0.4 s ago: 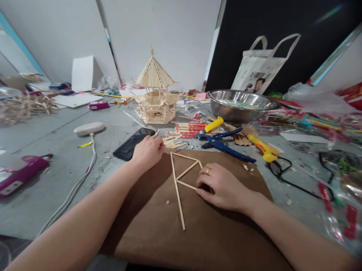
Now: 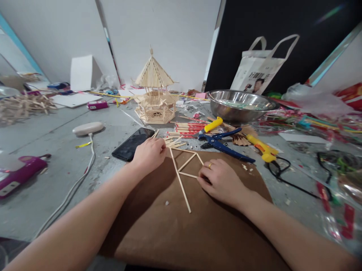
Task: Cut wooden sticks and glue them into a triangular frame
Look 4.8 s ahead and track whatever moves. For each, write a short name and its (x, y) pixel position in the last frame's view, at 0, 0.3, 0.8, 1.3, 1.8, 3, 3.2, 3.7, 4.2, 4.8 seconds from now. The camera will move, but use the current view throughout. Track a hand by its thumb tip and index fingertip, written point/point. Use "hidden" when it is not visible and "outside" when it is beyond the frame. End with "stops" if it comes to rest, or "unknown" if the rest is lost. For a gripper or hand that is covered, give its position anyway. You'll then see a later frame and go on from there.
left hand: (165, 148)/(163, 150) (174, 159)/(172, 160) (196, 200)/(193, 206) (193, 201)/(193, 205) (188, 181)/(190, 184) (199, 196)/(192, 191) (200, 198)/(192, 192) (200, 198)/(192, 192) (201, 198)/(191, 192) (199, 193)/(190, 191)
right hand: (200, 176)/(203, 179) (210, 162)/(210, 163) (218, 159)/(217, 162) (215, 166)/(214, 170) (218, 182)/(214, 185) (210, 186)/(204, 188) (213, 181)/(208, 179) (215, 181)/(214, 178) (213, 181)/(215, 179) (259, 143)/(267, 148)

